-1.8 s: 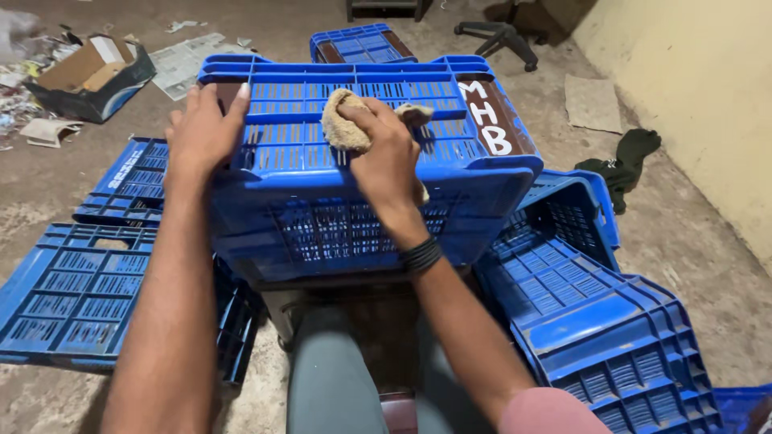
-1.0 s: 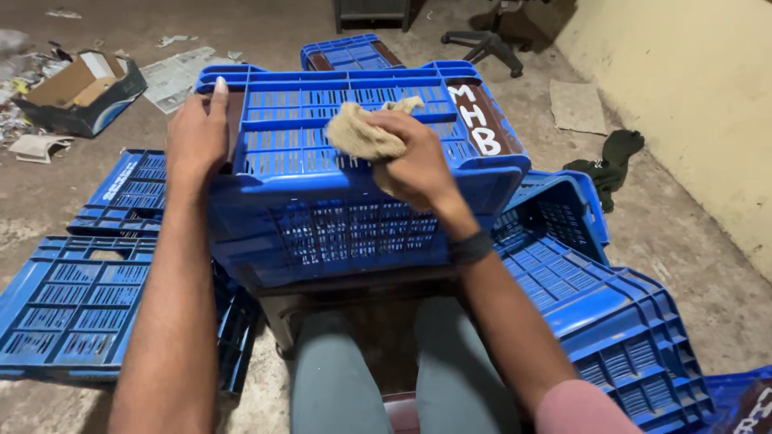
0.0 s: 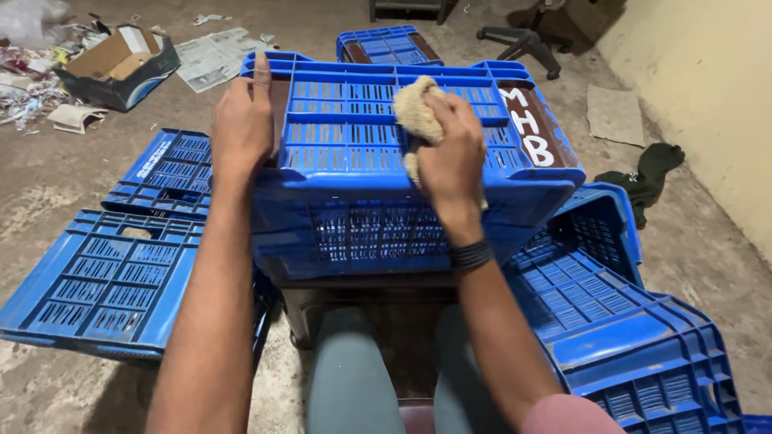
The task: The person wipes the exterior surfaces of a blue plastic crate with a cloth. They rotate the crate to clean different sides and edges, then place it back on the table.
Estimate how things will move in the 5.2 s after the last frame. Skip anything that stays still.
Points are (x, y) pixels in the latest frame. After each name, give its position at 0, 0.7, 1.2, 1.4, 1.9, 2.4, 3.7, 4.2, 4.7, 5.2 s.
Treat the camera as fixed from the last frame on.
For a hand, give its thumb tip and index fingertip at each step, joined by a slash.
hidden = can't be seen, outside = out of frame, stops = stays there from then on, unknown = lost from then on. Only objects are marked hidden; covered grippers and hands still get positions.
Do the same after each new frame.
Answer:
beige cloth: (421, 115) (377, 136) (338, 157) (392, 136) (273, 120) (333, 94) (315, 102) (310, 107) (410, 115) (438, 113)
left hand: (258, 59)/(258, 87) (248, 57)/(259, 87) (245, 54)/(254, 88) (247, 55)/(257, 85) (188, 42)/(254, 44) (230, 60)/(237, 62) (200, 57)/(210, 61) (192, 62)/(215, 71) (225, 71)/(231, 87) (294, 88)/(276, 98)
right hand: (425, 141)/(423, 97) (397, 163)/(370, 129) (342, 191)/(314, 164) (409, 162)/(388, 131) (284, 149)/(242, 115) (259, 111)/(257, 96) (272, 136)/(240, 113) (263, 134)/(242, 120) (421, 131)/(405, 105) (396, 99)/(377, 78)

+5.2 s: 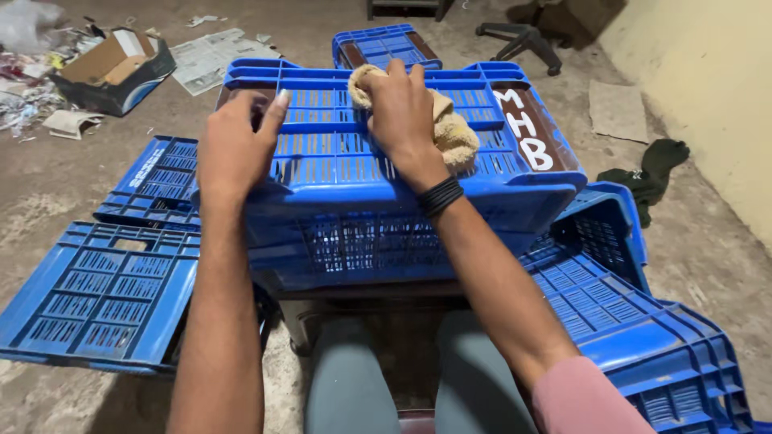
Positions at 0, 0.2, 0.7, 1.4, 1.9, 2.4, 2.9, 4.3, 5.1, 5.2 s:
blue plastic crate marked MHB: (392, 172) (395, 174) (393, 176) (393, 177) (392, 177) (397, 178) (392, 178) (390, 181) (369, 180) (371, 181)
beige cloth: (434, 118) (410, 102) (430, 117) (392, 117) (317, 122) (294, 73) (470, 89) (504, 100) (463, 69) (495, 73)
left hand: (282, 97)/(264, 107) (286, 99)/(270, 114) (284, 85)/(272, 100) (278, 87)/(268, 105) (252, 77)/(239, 78) (263, 98)/(251, 81) (253, 82)/(262, 112) (258, 92)/(258, 113) (392, 130)/(368, 117) (391, 130)/(369, 117)
right hand: (390, 104)/(370, 83) (423, 106)/(410, 86) (398, 100)/(376, 73) (338, 103)/(323, 82) (325, 147)/(296, 120) (268, 73)/(234, 42) (474, 79)/(459, 58) (525, 88)/(508, 72) (476, 84)/(466, 56) (507, 75)/(495, 51)

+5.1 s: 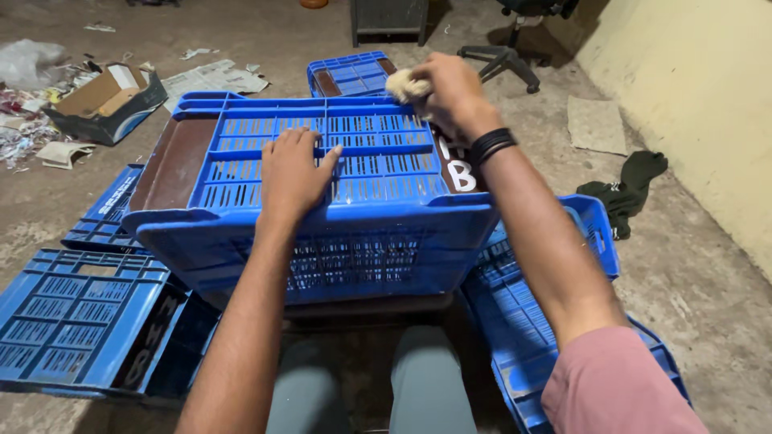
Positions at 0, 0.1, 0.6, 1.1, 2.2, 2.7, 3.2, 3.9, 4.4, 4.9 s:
beige cloth: (413, 90) (444, 93) (456, 151) (445, 122) (453, 173) (329, 207) (283, 202) (266, 162) (263, 145) (209, 179)
left hand: (339, 151)/(317, 139) (338, 150)/(317, 139) (332, 147)/(317, 137) (337, 158)/(321, 137) (340, 159)/(325, 138) (254, 130)/(248, 113) (184, 126)/(170, 119) (142, 129)/(153, 103) (122, 135)/(162, 104) (137, 127)/(175, 113)
right hand: (426, 104)/(414, 78) (456, 95)/(442, 73) (483, 172)/(455, 149) (464, 136)/(450, 110) (430, 199)/(466, 159) (340, 229)/(324, 194) (284, 218)/(256, 185) (192, 165)/(170, 146) (193, 129)/(186, 112) (233, 190)/(197, 190)

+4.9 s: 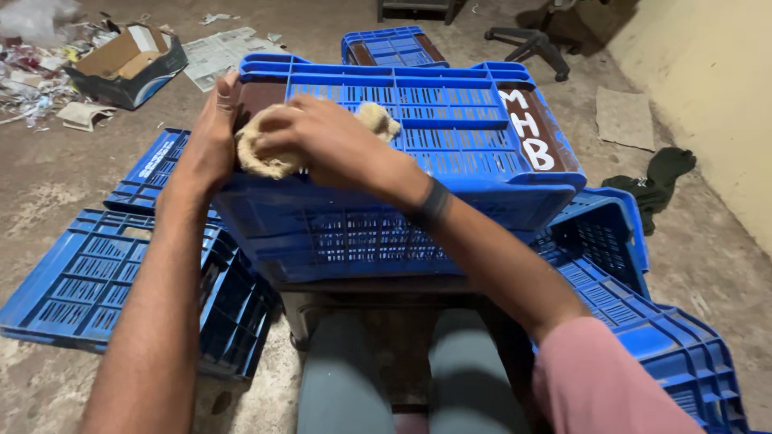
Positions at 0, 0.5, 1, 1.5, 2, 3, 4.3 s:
blue plastic crate marked MHB: (392, 171) (387, 173) (392, 171) (384, 176) (379, 172) (385, 176) (374, 178)
beige cloth: (280, 145) (503, 126) (351, 123) (259, 92) (445, 85) (324, 72) (544, 151)
left hand: (222, 85)/(244, 75) (232, 88)/(245, 80) (228, 90)/(241, 83) (227, 98)/(240, 75) (243, 101)/(242, 87) (243, 102)/(220, 74) (239, 109)/(208, 93)
right hand: (302, 158)/(267, 155) (519, 156)/(505, 118) (330, 150)/(294, 105) (257, 96)/(235, 94) (464, 80)/(438, 64) (345, 75)/(323, 65) (574, 159)/(549, 124)

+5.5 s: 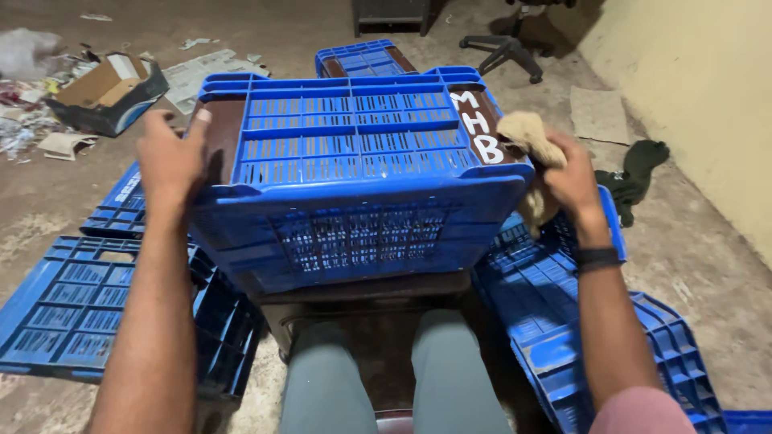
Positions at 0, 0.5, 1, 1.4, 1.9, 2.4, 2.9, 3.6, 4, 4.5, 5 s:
blue plastic crate marked MHB: (356, 181) (355, 185) (348, 181) (391, 154) (433, 140) (406, 142) (411, 122) (417, 140) (400, 154) (411, 159) (423, 158)
beige cloth: (533, 154) (527, 231) (513, 233) (595, 214) (481, 253) (413, 245) (259, 69) (299, 124) (301, 223) (301, 146) (338, 186)
left hand: (205, 117)/(171, 117) (178, 109)/(169, 120) (180, 255)/(199, 231) (231, 225)/(253, 206) (392, 283)/(385, 243) (359, 249)/(372, 236) (379, 231)/(366, 210) (378, 231)/(389, 220) (366, 236)/(369, 217) (379, 253)/(372, 224) (391, 247)/(385, 223)
right hand: (545, 171)/(532, 135) (529, 218)/(533, 193) (480, 234)/(506, 197) (532, 240)/(575, 204) (448, 287)/(443, 273) (403, 268)/(415, 234) (261, 133)/(252, 62) (300, 178)/(287, 144) (298, 252)/(284, 232) (295, 190)/(287, 167) (347, 210)/(327, 196)

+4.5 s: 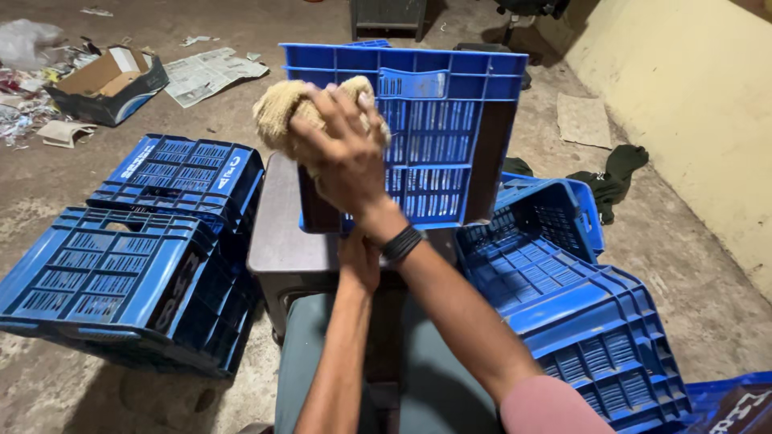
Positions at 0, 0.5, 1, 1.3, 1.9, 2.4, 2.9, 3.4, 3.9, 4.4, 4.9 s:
blue plastic crate marked MHB: (402, 139) (413, 139) (396, 143) (387, 145) (362, 123) (360, 128) (366, 146) (373, 149) (377, 145) (376, 149) (372, 149)
beige cloth: (304, 115) (336, 153) (334, 227) (300, 115) (429, 177) (445, 171) (465, 139) (457, 200) (451, 215) (490, 137) (465, 213)
left hand: (371, 224)/(365, 198) (383, 220)/(377, 198) (362, 226)/(353, 207) (363, 225)/(353, 205) (340, 209)/(343, 205) (338, 211)/(337, 203) (349, 232)/(348, 230) (355, 241)/(358, 239) (355, 235)/(358, 234) (363, 244)/(367, 243) (357, 245)/(361, 244)
right hand: (298, 154)/(291, 132) (343, 175)/(326, 161) (324, 250)/(312, 240) (316, 145)/(301, 136) (449, 201)/(433, 174) (457, 204)/(448, 175) (475, 170)/(474, 134) (474, 225)/(469, 194) (455, 241)/(460, 212) (491, 168)/(504, 129) (472, 232)/(478, 205)

